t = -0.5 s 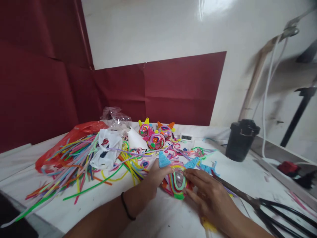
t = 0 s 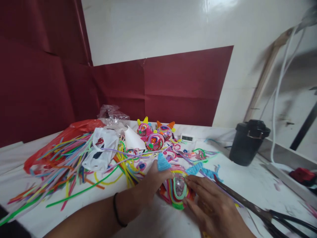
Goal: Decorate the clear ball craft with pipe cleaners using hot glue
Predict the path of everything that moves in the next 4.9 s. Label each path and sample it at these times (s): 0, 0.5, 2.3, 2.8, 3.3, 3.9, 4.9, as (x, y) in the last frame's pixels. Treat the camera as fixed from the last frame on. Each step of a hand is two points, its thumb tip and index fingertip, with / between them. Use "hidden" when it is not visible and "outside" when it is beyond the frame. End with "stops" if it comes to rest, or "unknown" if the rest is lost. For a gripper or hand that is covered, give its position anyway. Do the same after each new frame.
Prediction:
clear ball craft with blue pipe cleaner horns: (177, 186) (178, 185) (179, 185) (179, 181) (177, 180) (178, 174) (178, 173)
left hand: (171, 180)/(165, 168) (170, 178)/(164, 163) (176, 172)/(167, 163) (175, 169)/(163, 156) (178, 193)/(184, 187) (174, 185)/(184, 180) (173, 185)/(181, 179)

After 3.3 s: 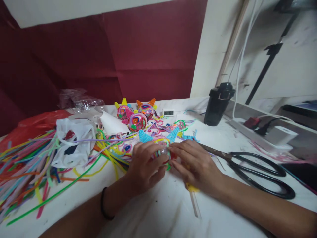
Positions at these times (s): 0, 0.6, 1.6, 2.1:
clear ball craft with blue pipe cleaner horns: (160, 152) (160, 147) stops
left hand: (162, 163)/(167, 157) (158, 158)/(167, 150) (157, 157)/(163, 151) (158, 155)/(161, 150)
right hand: (172, 161)/(168, 152) (176, 160)/(170, 157) (175, 160)/(165, 155) (186, 154)/(177, 152)

